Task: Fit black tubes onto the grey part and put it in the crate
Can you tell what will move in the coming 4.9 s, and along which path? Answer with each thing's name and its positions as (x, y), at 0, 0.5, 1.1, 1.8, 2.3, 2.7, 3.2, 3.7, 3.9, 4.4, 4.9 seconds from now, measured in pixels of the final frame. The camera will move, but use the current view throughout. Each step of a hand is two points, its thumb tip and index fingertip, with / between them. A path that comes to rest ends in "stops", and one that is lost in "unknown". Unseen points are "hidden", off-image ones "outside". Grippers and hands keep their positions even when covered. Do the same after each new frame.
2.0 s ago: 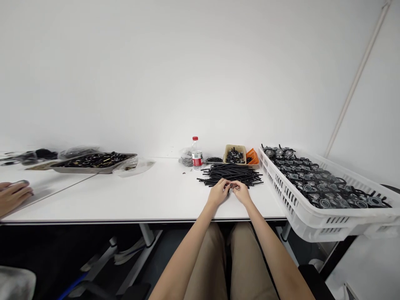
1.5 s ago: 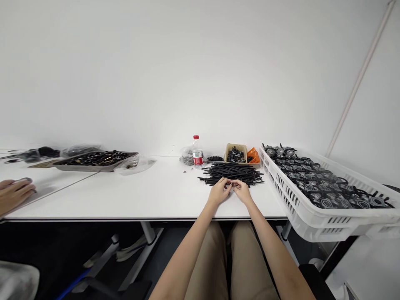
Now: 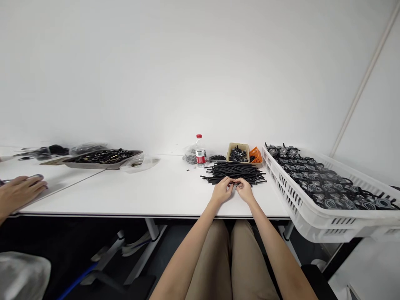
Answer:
short black tube with grey round fitting: (234, 184) (234, 184) (234, 187) (234, 188) (234, 187) (234, 186) (235, 186) (241, 180) (250, 174) (250, 178) (244, 177)
grey metal carburetor part: (37, 180) (37, 180) (37, 180) (37, 180) (37, 180) (37, 180) (162, 177) (223, 190) (241, 189) (240, 187) (235, 187)
left hand: (232, 184)/(236, 182) (233, 184)/(236, 182) (233, 184)/(236, 182) (232, 184)/(235, 183) (233, 183)/(236, 180) (218, 180)/(219, 177) (159, 183)/(155, 186) (219, 185)/(216, 190) (243, 185)/(239, 189) (244, 192)/(240, 180) (243, 189)/(236, 182)
right hand: (239, 188)/(234, 183) (238, 187)/(233, 182) (238, 187)/(234, 182) (237, 186)/(233, 183) (237, 186)/(234, 182) (237, 185)/(235, 181) (237, 186)/(235, 183) (243, 181)/(242, 178) (251, 179)/(252, 175) (253, 177)/(255, 174) (246, 177)/(247, 171)

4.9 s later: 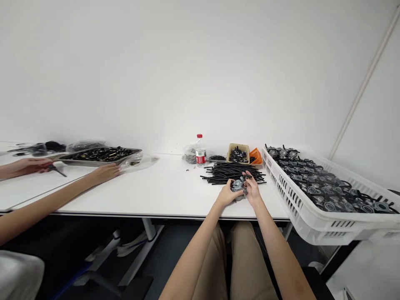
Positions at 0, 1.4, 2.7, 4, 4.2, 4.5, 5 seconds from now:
right hand: (246, 178)/(247, 172) (241, 179)/(239, 177) (242, 180)/(245, 181) (243, 181)/(244, 179) (242, 181)/(241, 176) (240, 181)/(240, 178) (242, 180)/(242, 179)

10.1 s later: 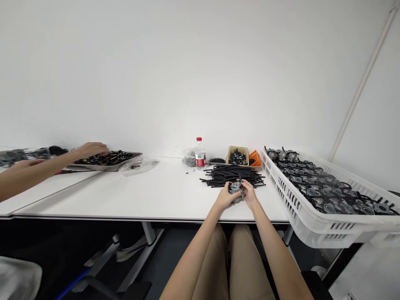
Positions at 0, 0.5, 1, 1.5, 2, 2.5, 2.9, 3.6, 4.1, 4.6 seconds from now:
right hand: (241, 182)/(238, 180) (241, 182)/(237, 180) (241, 182)/(237, 180) (241, 182)/(238, 180) (241, 182)/(237, 180) (241, 182)/(238, 180) (240, 183)/(238, 179) (240, 183)/(240, 177) (241, 184)/(245, 175) (245, 181)/(248, 177)

